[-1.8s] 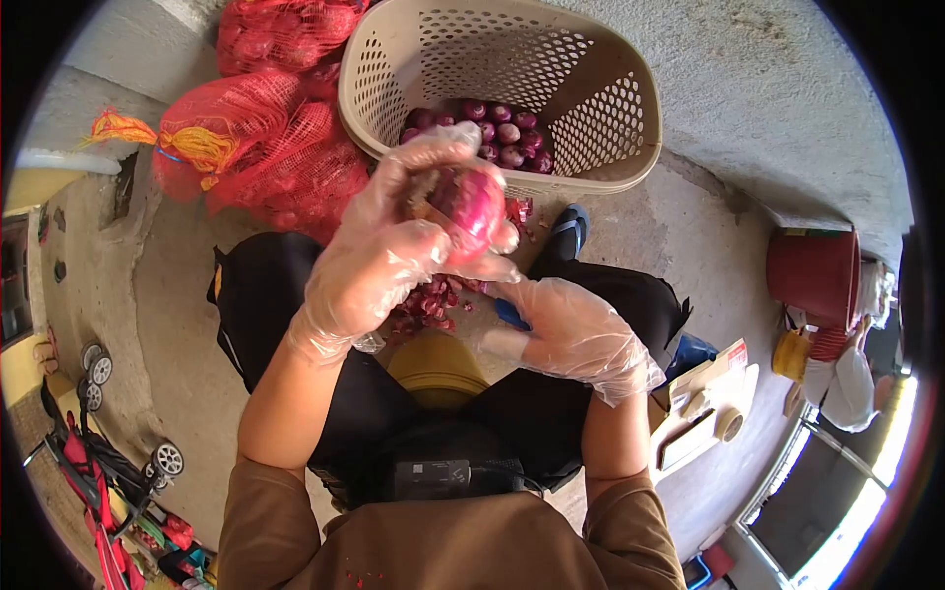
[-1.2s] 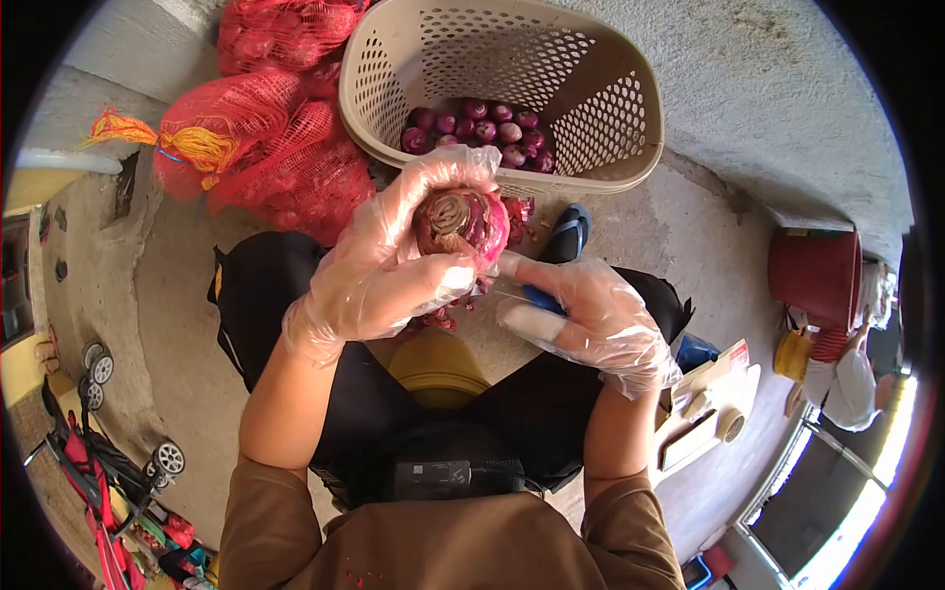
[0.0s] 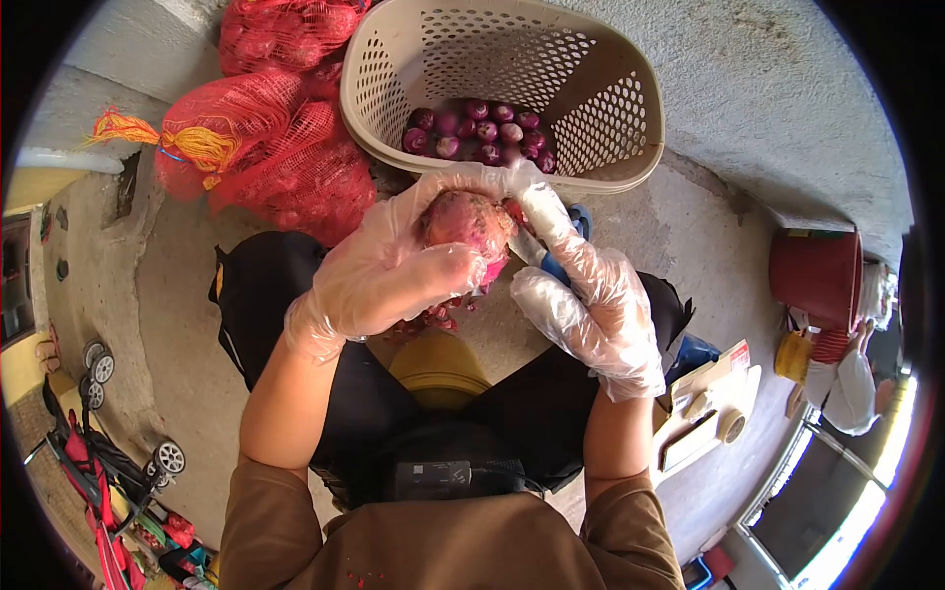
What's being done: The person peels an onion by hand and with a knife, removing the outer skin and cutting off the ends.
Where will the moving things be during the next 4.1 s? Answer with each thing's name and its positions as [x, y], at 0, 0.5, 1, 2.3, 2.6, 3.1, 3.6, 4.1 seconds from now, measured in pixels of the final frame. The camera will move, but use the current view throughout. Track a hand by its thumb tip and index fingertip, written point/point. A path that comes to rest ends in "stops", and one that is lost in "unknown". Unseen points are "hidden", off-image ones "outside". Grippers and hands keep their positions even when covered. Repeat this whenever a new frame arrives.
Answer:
large red onion: [464, 236] [473, 258] [454, 272] [458, 239] stops
small knife with blue handle: [543, 260] [540, 281] [535, 306] [541, 282] [529, 292] [529, 282] [517, 272] [518, 277]
left hand: [475, 262]/[498, 180] [476, 244]/[497, 199] [430, 242]/[495, 223] [412, 194]/[490, 215] [436, 201]/[486, 194] [407, 178]/[489, 205] [409, 162]/[496, 205] [404, 165]/[496, 215]
right hand: [519, 290]/[524, 194] [530, 297]/[521, 205] [521, 349]/[506, 223] [527, 311]/[539, 190] [516, 317]/[527, 200] [515, 307]/[504, 205] [512, 304]/[502, 213] [522, 311]/[501, 218]

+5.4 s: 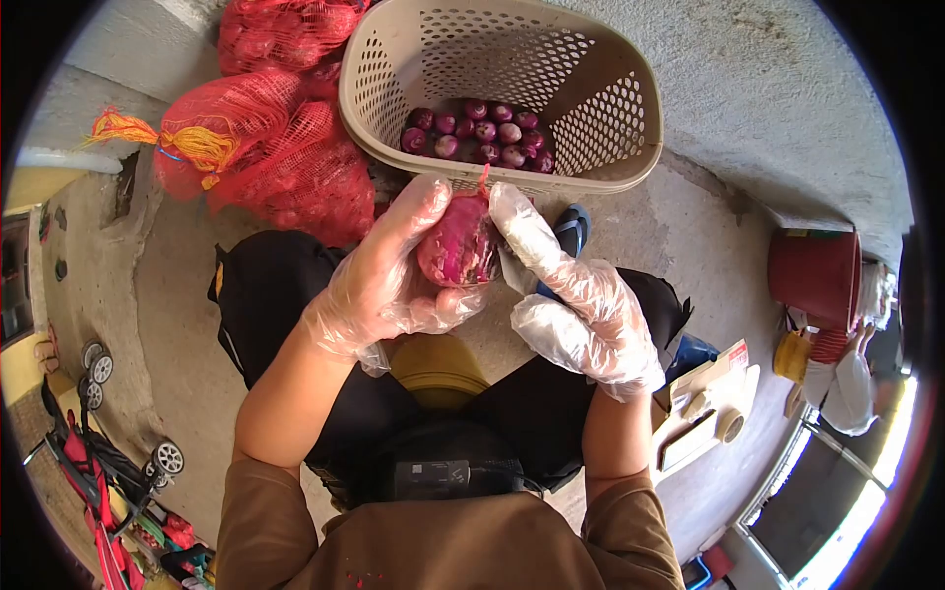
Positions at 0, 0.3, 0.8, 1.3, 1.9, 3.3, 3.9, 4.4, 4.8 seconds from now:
small knife with blue handle: [532, 285] [529, 282] [528, 265] [541, 283] [543, 284] [519, 274] [551, 268] [533, 284] [533, 279]
left hand: [431, 191]/[470, 216] [430, 190]/[476, 210] [404, 162]/[488, 227] [397, 163]/[489, 224] [430, 201]/[484, 226] [422, 182]/[481, 223] [423, 210]/[477, 216] [493, 257]/[503, 210] [497, 299]/[491, 200]
right hand: [522, 314]/[501, 220] [518, 312]/[502, 212] [527, 294]/[506, 209] [530, 313]/[520, 208] [538, 306]/[532, 196] [529, 303]/[497, 227] [560, 304]/[521, 214] [518, 312]/[511, 203] [523, 306]/[511, 209]

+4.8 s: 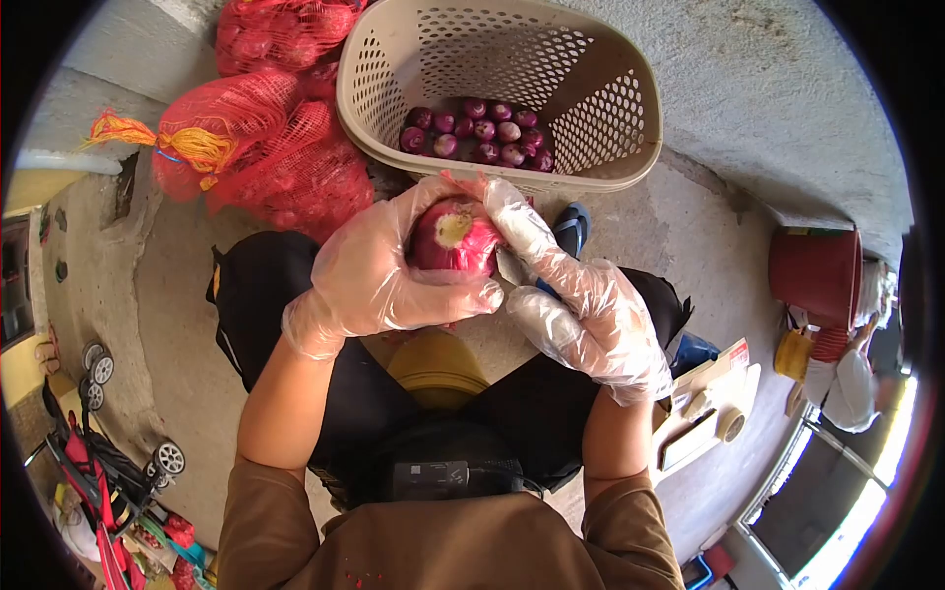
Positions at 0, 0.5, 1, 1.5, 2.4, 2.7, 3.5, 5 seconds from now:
large red onion: [453, 240] [455, 249] [471, 255] [474, 243] [498, 247] [516, 243] [523, 248] [533, 262]
small knife with blue handle: [529, 279] [514, 268] [540, 239] [560, 230] [546, 245] [560, 230] [569, 224] [582, 241]
left hand: [493, 299]/[487, 199] [479, 304]/[481, 213] [483, 283]/[502, 209] [455, 272]/[484, 182] [454, 275]/[487, 202] [447, 272]/[485, 201] [458, 263]/[512, 194] [442, 200]/[455, 173]
right hand: [520, 306]/[506, 208] [515, 297]/[494, 212] [543, 272]/[526, 185] [545, 266]/[547, 172] [511, 284]/[517, 182] [518, 266]/[527, 168] [537, 257]/[557, 156] [556, 298]/[565, 149]

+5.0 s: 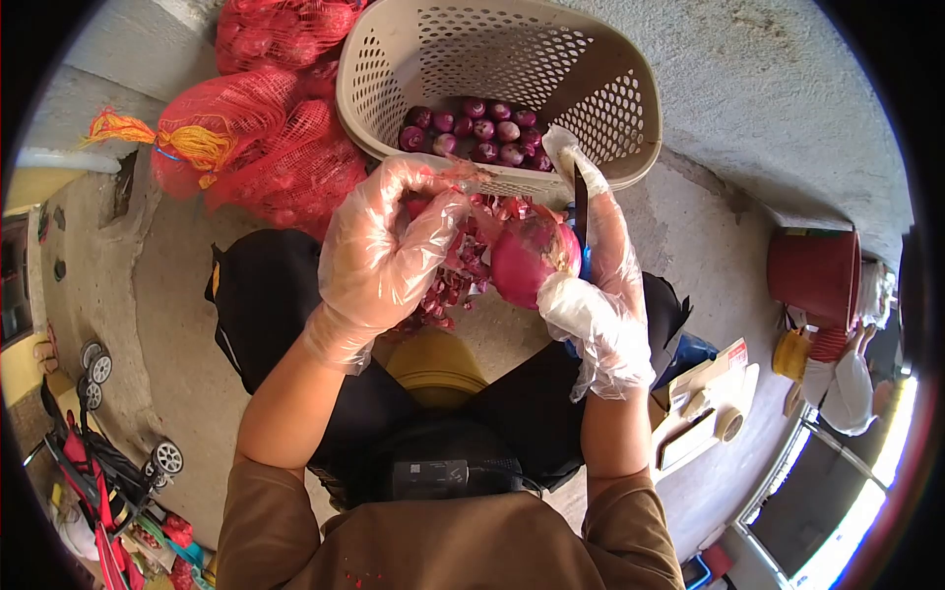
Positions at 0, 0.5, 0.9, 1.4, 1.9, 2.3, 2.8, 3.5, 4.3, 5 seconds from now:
large red onion: [534, 261] [529, 272] [516, 284] [501, 291] [510, 273] [536, 268] [551, 282] [547, 282] [528, 302] [512, 304]
small knife with blue handle: [583, 240] [578, 251] [565, 260] [540, 269] [561, 260] [586, 255] [591, 243] [581, 244] [561, 253] [550, 266]
left hand: [443, 199]/[457, 172] [486, 252]/[500, 220] [461, 222]/[468, 207] [498, 266]/[518, 240] [464, 205]/[468, 205] [437, 190]/[436, 184] [475, 284]/[504, 196] [487, 293]/[503, 212] [462, 260]/[475, 244] [453, 245]/[468, 214]
right hand: [558, 297]/[567, 149] [540, 325]/[568, 150] [517, 343]/[552, 153] [488, 335]/[549, 154] [494, 341]/[565, 156] [514, 337]/[594, 146] [590, 299]/[562, 165] [597, 257]/[543, 185] [581, 295]/[527, 191] [539, 334]/[518, 178]

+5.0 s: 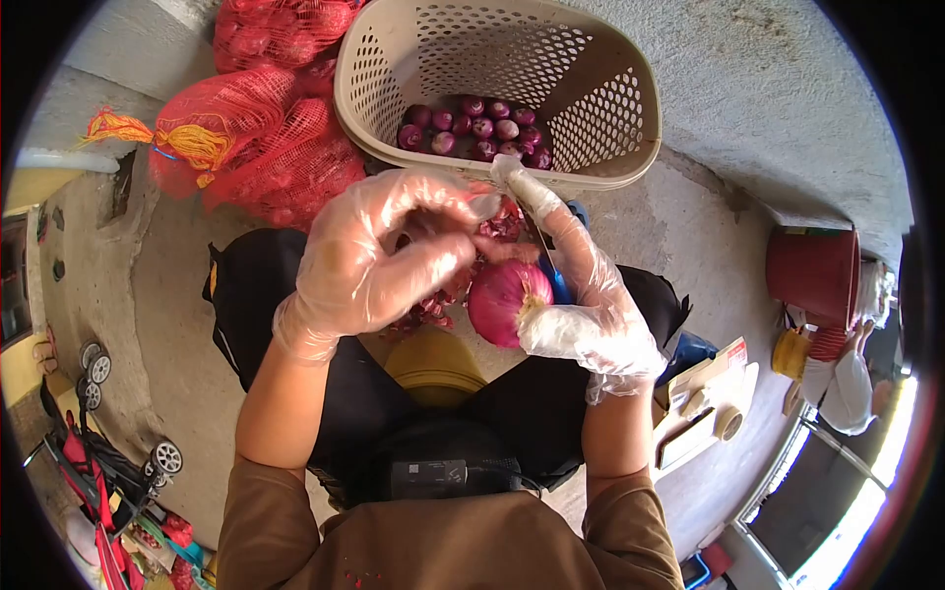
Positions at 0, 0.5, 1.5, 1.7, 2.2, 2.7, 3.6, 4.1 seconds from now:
large red onion: [509, 302] [495, 297] [552, 283] [539, 289] [519, 276] [465, 256] [463, 287] [462, 278]
small knife with blue handle: [548, 264] [534, 272] [595, 245] [573, 245] [552, 235] [532, 259] [533, 290] [541, 281]
left hand: [451, 243]/[466, 213] [483, 267]/[492, 241] [485, 293]/[501, 208] [503, 319]/[543, 225] [532, 339]/[517, 232] [461, 249]/[490, 204] [474, 252]/[504, 264] [477, 235]/[494, 254]
right hand: [536, 333]/[516, 176] [499, 337]/[509, 184] [603, 279]/[547, 175] [586, 265]/[545, 205] [553, 241]/[517, 195] [541, 286]/[538, 179] [525, 313]/[537, 179] [540, 305]/[551, 178]

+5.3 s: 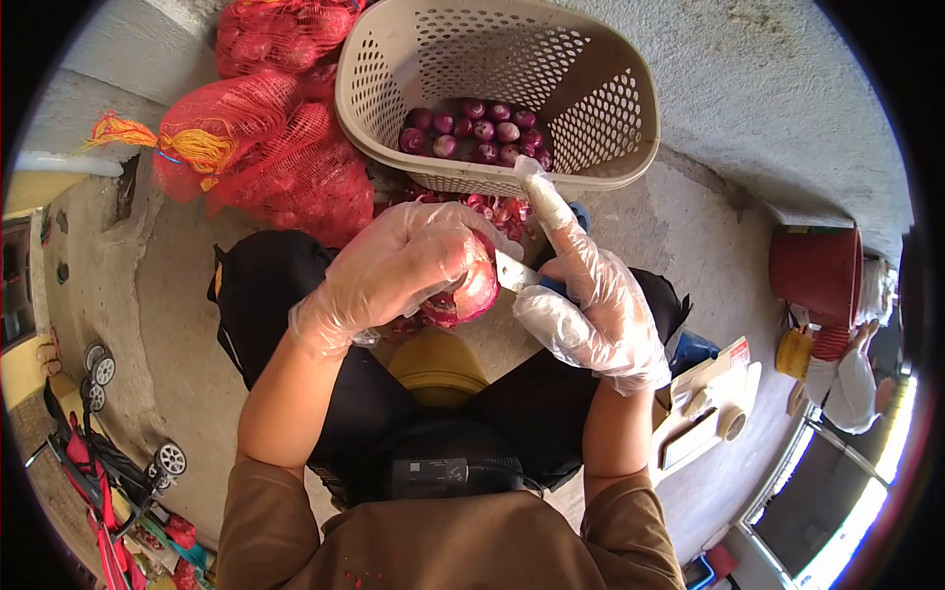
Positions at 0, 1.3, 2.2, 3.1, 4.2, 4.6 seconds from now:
large red onion: [459, 279] [458, 281] [454, 279] [453, 275] [451, 261] [455, 256]
left hand: [471, 241]/[495, 255] [486, 271]/[500, 258] [479, 264]/[497, 259] [480, 256]/[492, 254] [474, 237]/[494, 227] [471, 241]/[489, 220]
right hand: [526, 304]/[543, 172] [530, 310]/[535, 184] [518, 316]/[533, 185] [512, 313]/[539, 180] [509, 316]/[524, 187] [502, 306]/[545, 166]

